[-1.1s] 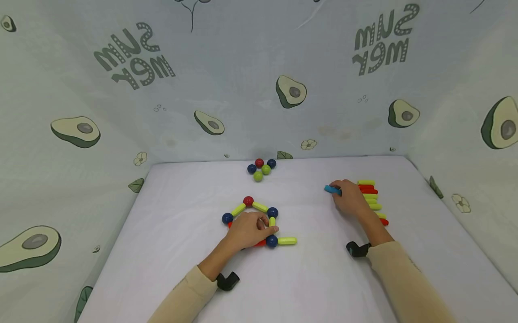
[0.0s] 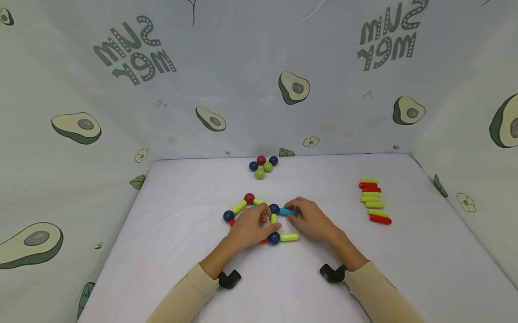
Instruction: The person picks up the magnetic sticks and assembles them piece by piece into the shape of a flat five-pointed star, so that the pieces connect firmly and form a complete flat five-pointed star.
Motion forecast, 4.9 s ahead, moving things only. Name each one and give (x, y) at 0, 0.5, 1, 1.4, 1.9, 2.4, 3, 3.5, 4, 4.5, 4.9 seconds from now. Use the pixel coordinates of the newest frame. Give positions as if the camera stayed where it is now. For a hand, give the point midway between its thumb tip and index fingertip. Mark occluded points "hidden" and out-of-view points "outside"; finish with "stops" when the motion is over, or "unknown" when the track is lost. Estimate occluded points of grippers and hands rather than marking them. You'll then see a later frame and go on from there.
yellow-green magnetic stick: (290, 237) (290, 237) (290, 237) (290, 237) (286, 231) (285, 231) (285, 232) (281, 224) (279, 223) (278, 230) (275, 234)
light blue magnetic stick: (288, 212) (287, 212) (287, 212) (287, 212) (281, 207) (281, 206) (281, 207) (280, 208) (279, 211) (280, 216) (281, 220)
green magnetic ball: (260, 174) (260, 174) (260, 174) (269, 177) (288, 189) (299, 205) (295, 208) (293, 214) (291, 219) (292, 226) (290, 234)
left hand: (287, 225) (296, 243) (294, 241) (295, 241) (292, 235) (292, 236) (292, 236) (288, 228) (288, 227) (280, 219) (280, 221)
right hand: (295, 213) (286, 186) (268, 177) (276, 181) (296, 190) (308, 207) (305, 209) (304, 216) (302, 221) (305, 226) (344, 220)

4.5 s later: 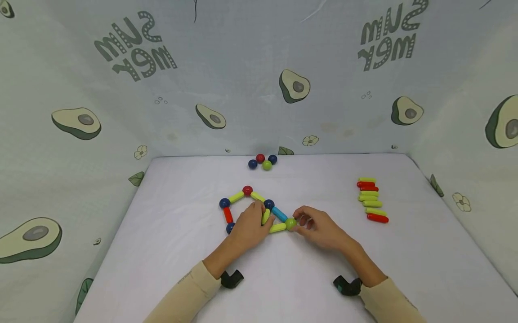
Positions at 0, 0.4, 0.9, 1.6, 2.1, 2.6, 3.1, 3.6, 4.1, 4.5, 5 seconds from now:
magnetic stick-and-ball pentagon frame: (247, 214) (250, 210) (255, 206) (262, 210) (262, 208) (262, 209) (263, 209) (261, 210) (262, 210) (260, 212) (258, 213)
yellow-green magnetic stick: (278, 228) (275, 232) (261, 239) (257, 245) (258, 245) (258, 246) (258, 246) (257, 248) (255, 250) stops
light blue magnetic stick: (279, 214) (281, 218) (275, 232) (271, 241) (271, 239) (271, 239) (271, 241) (266, 245) stops
green magnetic ball: (291, 224) (289, 232) (274, 248) (264, 257) (265, 255) (264, 255) (263, 257) (258, 256) (258, 257) (260, 261) (263, 263)
red magnetic stick: (377, 218) (377, 218) (378, 218) (366, 225) (327, 221) (298, 224) (292, 226) stops
yellow-green magnetic stick: (376, 212) (376, 212) (376, 212) (376, 212) (376, 212) (376, 212) (376, 212) (376, 213) (377, 214) (358, 218) (318, 209)
left hand: (280, 217) (279, 219) (276, 225) (280, 231) (281, 230) (281, 230) (281, 231) (287, 228) (292, 233) (292, 232) (278, 234)
right hand: (304, 225) (343, 219) (385, 220) (374, 229) (333, 226) (302, 229) (301, 227) (361, 216) (385, 217) (365, 219) (326, 210)

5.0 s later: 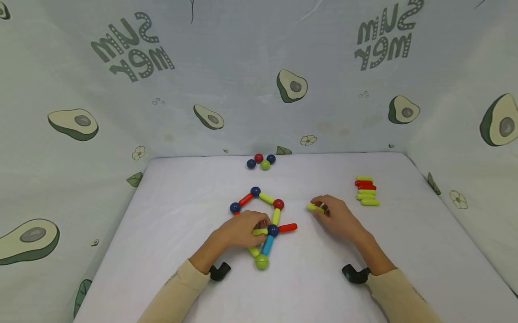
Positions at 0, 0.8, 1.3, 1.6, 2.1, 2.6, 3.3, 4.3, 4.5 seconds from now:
green magnetic ball: (262, 262) (276, 261) stops
red magnetic stick: (287, 228) (289, 221) (287, 219) stops
yellow-green magnetic stick: (316, 208) (285, 201) (284, 201) (284, 200) (283, 201) (283, 201) stops
green magnetic ball: (265, 165) (265, 165) (265, 165) (265, 165) (278, 176) (300, 196) (298, 204) (296, 210) (296, 209)
left hand: (277, 233) (281, 233) (279, 233) (279, 233) (280, 233) (280, 233) (287, 222) (292, 223) (290, 218)
right hand: (324, 209) (295, 198) (282, 167) (275, 168) (286, 176) (309, 196) (308, 205) (306, 211) (305, 212)

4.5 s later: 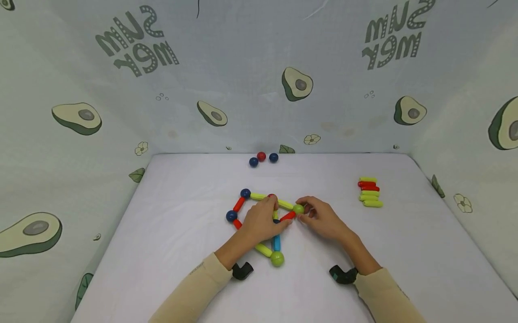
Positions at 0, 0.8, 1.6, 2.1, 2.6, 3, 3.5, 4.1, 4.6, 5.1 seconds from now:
yellow-green magnetic stick: (264, 249) hidden (229, 213) (230, 213) (229, 213) (229, 211) (226, 211) (225, 218) (225, 226) hidden
light blue magnetic stick: (277, 242) hidden hidden hidden hidden hidden (224, 222) hidden hidden hidden
green magnetic ball: (278, 258) hidden (220, 225) (220, 224) (221, 224) (219, 223) (216, 223) (216, 231) hidden hidden
red magnetic stick: (288, 216) (274, 235) (262, 244) (261, 244) (262, 244) (261, 243) (258, 245) (260, 247) (264, 251) (263, 252)
yellow-green magnetic stick: (286, 205) (284, 225) (275, 237) (274, 238) (274, 238) (273, 237) (270, 238) (272, 239) (278, 243) (277, 244)
green magnetic ball: (299, 209) (287, 240) (269, 253) (268, 253) (268, 253) (267, 252) (263, 253) (267, 255) (277, 261) (276, 263)
yellow-green magnetic stick: (373, 203) (373, 203) (374, 207) (363, 211) (316, 217) (295, 222) stops
yellow-green magnetic stick: (369, 197) (369, 197) (369, 197) (369, 197) (369, 197) (369, 197) (369, 197) (368, 201) (370, 202) (329, 204)
left hand: (292, 218) (281, 221) (282, 228) (282, 230) (282, 230) (281, 227) (278, 228) (284, 228) (286, 231) (286, 232)
right hand: (308, 212) (335, 208) (386, 208) (375, 215) (326, 220) (305, 226) (307, 220) (370, 204) (379, 207) (336, 205)

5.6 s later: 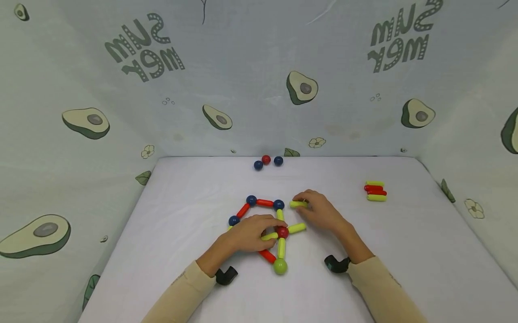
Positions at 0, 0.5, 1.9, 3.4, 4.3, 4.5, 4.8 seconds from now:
yellow-green magnetic stick: (297, 228) (292, 226) (289, 226) (290, 225) (289, 221) stops
yellow-green magnetic stick: (299, 205) (288, 205) (286, 204) (286, 204) (286, 205) stops
dark blue magnetic ball: (278, 161) (278, 161) (284, 172) (303, 207) (300, 208) (300, 210) (300, 214)
left hand: (291, 236) (288, 234) (285, 233) (286, 233) (298, 226) stops
right hand: (305, 206) (296, 195) (290, 173) (312, 209) (309, 209) (309, 211) (308, 215)

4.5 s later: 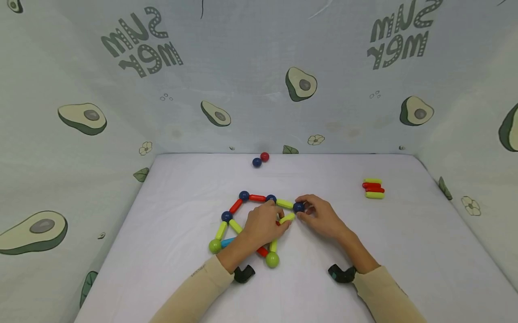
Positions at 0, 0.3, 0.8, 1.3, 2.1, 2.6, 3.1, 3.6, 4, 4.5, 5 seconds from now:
magnetic stick-and-ball pentagon frame: (251, 216) (251, 216) (252, 216) (264, 209) stops
yellow-green magnetic stick: (221, 231) (222, 230) (221, 227) (237, 192) (242, 189) stops
light blue magnetic stick: (228, 242) (229, 242) (225, 240) (231, 202) (234, 199) stops
green magnetic ball: (215, 246) (215, 246) (213, 242) (224, 194) (229, 189) stops
red magnetic stick: (262, 252) (262, 252) (257, 251) (237, 220) (234, 221) (230, 219) stops
yellow-green magnetic stick: (274, 246) (273, 246) (271, 245) (253, 240) (225, 233) hidden hidden hidden hidden hidden hidden
green magnetic ball: (273, 259) (272, 260) (268, 262) (251, 251) (225, 234) (221, 232) stops
yellow-green magnetic stick: (287, 219) (287, 217) (287, 224) (277, 239) (272, 245) (266, 247) stops
yellow-green magnetic stick: (285, 204) (284, 206) (286, 209) (290, 230) (284, 238) (278, 238) stops
dark blue magnetic ball: (299, 207) (298, 211) (300, 217) (291, 247) (282, 254) (274, 255) (274, 255) (274, 254) (270, 257) stops
yellow-green magnetic stick: (375, 195) (375, 195) (375, 195) (375, 195) (378, 203) (339, 213) (303, 220) (296, 222) (296, 227) stops
red magnetic stick: (375, 190) (375, 190) (375, 190) (375, 190) (375, 190) (375, 190) (375, 190) (375, 190) (375, 190) (375, 191) (370, 202)
left hand: (296, 223) (296, 223) (286, 220) (289, 225) (287, 228) stops
right hand: (308, 209) (307, 213) (307, 217) (348, 205) (385, 206) (347, 215) (309, 224) (302, 224) (332, 207) (385, 196) (378, 204)

